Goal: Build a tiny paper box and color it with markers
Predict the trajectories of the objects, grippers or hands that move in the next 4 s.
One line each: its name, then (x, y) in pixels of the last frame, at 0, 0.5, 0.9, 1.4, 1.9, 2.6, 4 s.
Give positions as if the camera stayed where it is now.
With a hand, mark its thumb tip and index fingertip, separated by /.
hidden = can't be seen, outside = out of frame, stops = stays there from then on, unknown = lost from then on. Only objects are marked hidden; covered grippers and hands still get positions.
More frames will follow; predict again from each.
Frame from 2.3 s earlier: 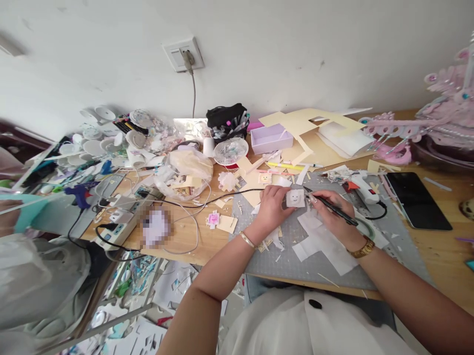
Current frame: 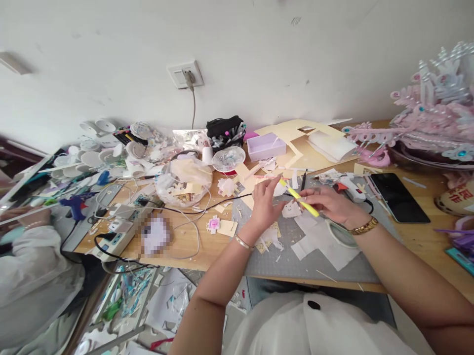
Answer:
yellow marker: (300, 199) (314, 192) (349, 178) (333, 185) (320, 204) stops
yellow marker cap: (283, 183) (291, 201) (289, 205) (270, 193) (279, 200) stops
left hand: (285, 200)/(281, 178) (293, 204)/(287, 205) (294, 205)/(286, 220) (282, 201)/(274, 197) (290, 219)/(284, 201) (290, 214)/(284, 199) (290, 214)/(285, 201)
right hand: (300, 200)/(297, 201) (316, 190)/(307, 195) (327, 175)/(334, 190) (317, 182)/(316, 186) (304, 202)/(302, 202) stops

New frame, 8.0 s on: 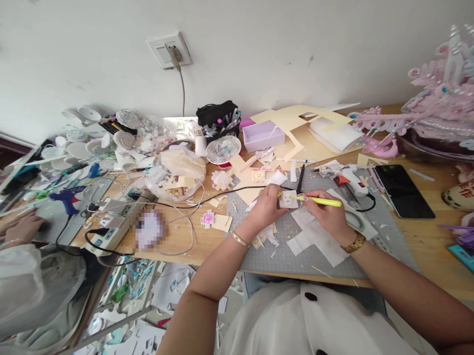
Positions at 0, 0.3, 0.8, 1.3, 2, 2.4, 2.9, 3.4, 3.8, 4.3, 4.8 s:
yellow marker: (323, 201) (321, 201) (322, 203) (322, 201) (323, 200) (321, 203) (318, 205) (315, 206) (314, 207) (316, 207) (318, 205)
right hand: (305, 199)/(302, 199) (305, 200)/(303, 201) (306, 200)/(304, 202) (306, 200)/(305, 201) (306, 199)/(306, 202) (304, 201)/(304, 204) (302, 203)/(300, 204) (299, 204)/(297, 204) (298, 206)/(295, 205) (300, 205)/(298, 206) (303, 204)/(301, 206)

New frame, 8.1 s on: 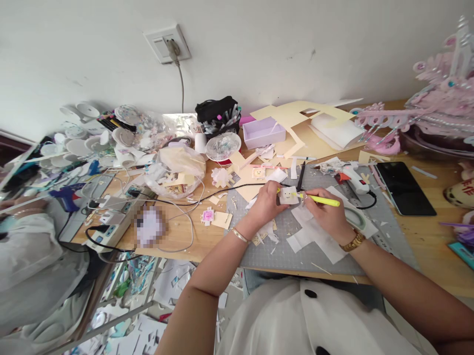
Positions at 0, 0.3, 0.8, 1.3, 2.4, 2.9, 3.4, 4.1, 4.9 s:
yellow marker: (321, 199) (321, 198) (321, 198) (322, 201) (320, 200) (314, 205) (312, 205) (313, 205) (316, 205)

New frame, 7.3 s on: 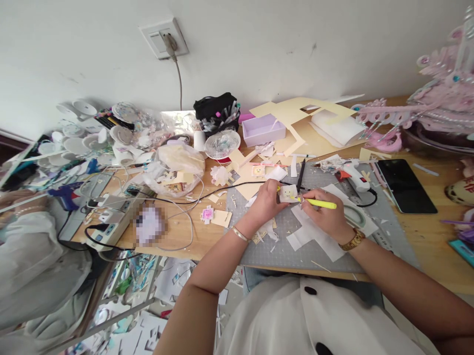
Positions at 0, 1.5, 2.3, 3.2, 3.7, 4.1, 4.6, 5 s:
yellow marker: (318, 203) (317, 202) (319, 200) (307, 208) (308, 206) (302, 168) (268, 146) (266, 144)
yellow marker cap: (278, 189) (278, 189) (285, 192) (282, 203) (283, 201) (284, 168) (259, 150) (257, 146)
left hand: (288, 203)/(282, 189) (288, 204)/(281, 189) (283, 195)/(281, 194) (282, 201)/(281, 205) (286, 204)/(285, 203) (284, 195)/(278, 186) (288, 206)/(276, 188) (288, 209)/(278, 188)
right hand: (304, 200)/(301, 201) (304, 199)/(302, 200) (311, 201)/(304, 196) (300, 211)/(293, 208) (299, 207)/(295, 203) (315, 162)/(308, 164) (278, 145)/(274, 148) (273, 166)/(272, 161)

